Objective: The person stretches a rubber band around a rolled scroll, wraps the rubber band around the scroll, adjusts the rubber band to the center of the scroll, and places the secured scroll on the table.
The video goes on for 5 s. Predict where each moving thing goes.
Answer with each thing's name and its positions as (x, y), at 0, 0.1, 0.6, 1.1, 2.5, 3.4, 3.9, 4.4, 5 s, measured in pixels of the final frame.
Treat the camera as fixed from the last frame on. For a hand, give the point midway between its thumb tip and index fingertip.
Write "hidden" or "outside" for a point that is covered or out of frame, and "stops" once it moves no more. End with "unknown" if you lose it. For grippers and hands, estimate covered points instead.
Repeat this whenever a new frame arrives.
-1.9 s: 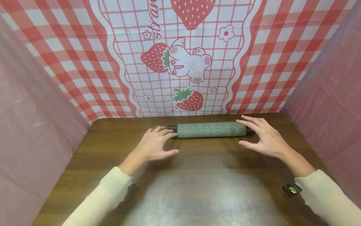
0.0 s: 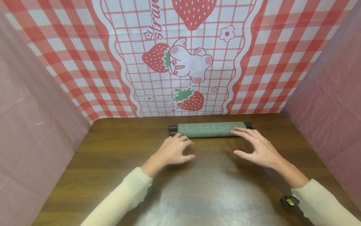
left hand: (198, 150) (198, 150) (200, 149) (204, 150) (208, 152) (211, 155) (211, 154) (210, 154) (208, 156)

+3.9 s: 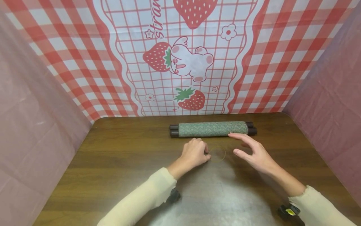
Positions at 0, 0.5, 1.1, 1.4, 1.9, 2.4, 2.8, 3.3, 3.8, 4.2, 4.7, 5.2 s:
thin yellow rubber band: (218, 154) (218, 154) (218, 153) (217, 153) (216, 154) (214, 154) (213, 153) (210, 150) (205, 145) (201, 144) (197, 143) (194, 141)
left hand: (212, 154) (211, 154) (209, 156) (208, 152) (208, 150) (208, 147) (211, 144) (210, 140) (207, 139) (203, 139) (199, 139) (195, 138)
right hand: (234, 142) (235, 142) (234, 143) (234, 142) (234, 142) (235, 139) (239, 134) (238, 133) (237, 133) stops

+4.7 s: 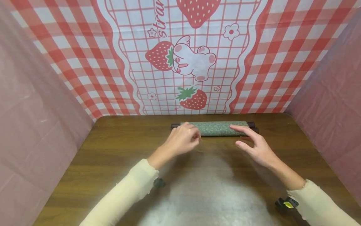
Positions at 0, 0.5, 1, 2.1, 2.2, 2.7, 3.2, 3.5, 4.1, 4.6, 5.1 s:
thin yellow rubber band: (199, 142) (196, 140) (194, 140) (191, 140) (191, 140) (189, 139) (188, 138) (187, 137) (188, 136) (189, 137) (191, 137)
left hand: (201, 138) (197, 138) (196, 138) (193, 135) (192, 135) (191, 134) (189, 130) (189, 130) (189, 129) (191, 129) (194, 130)
right hand: (236, 134) (236, 134) (236, 135) (235, 135) (235, 135) (233, 137) (232, 139) (230, 141) (229, 145) (228, 146) (226, 145)

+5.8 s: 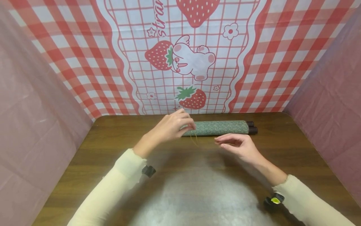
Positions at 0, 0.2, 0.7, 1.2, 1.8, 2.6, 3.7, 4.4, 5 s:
thin yellow rubber band: (193, 137) (193, 137) (195, 138) (198, 140) (200, 141) (204, 142) (205, 141) (208, 140) (210, 141)
left hand: (196, 129) (197, 130) (198, 130) (200, 131) (203, 132) (204, 133) (208, 133) (211, 133) (213, 134)
right hand: (222, 143) (221, 142) (219, 140) (218, 140) (216, 140) (211, 141) (209, 142) stops

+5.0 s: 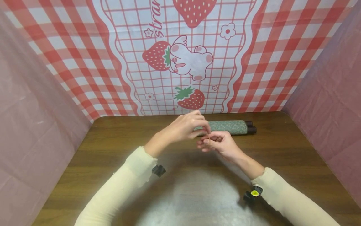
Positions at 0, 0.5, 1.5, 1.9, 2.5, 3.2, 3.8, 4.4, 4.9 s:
thin yellow rubber band: (209, 141) (209, 142) (207, 144) (208, 144) (210, 144) (215, 142) (219, 141) (221, 140) (222, 138)
left hand: (211, 134) (212, 134) (209, 131) (206, 131) (200, 131) (196, 132) (191, 133) (188, 136) (187, 136)
right hand: (205, 140) (203, 142) (201, 145) (202, 144) (204, 144) (209, 142) (213, 139) (215, 138) (216, 137)

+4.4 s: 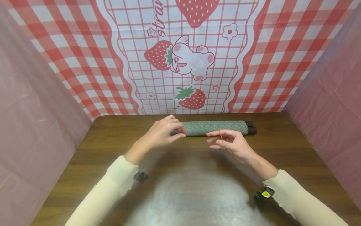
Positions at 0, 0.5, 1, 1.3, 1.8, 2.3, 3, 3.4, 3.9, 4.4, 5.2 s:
right hand: (216, 138) (217, 137) (218, 139) (216, 142) (217, 140) (218, 139) (221, 139) (222, 138) (223, 138) (223, 139) (221, 142)

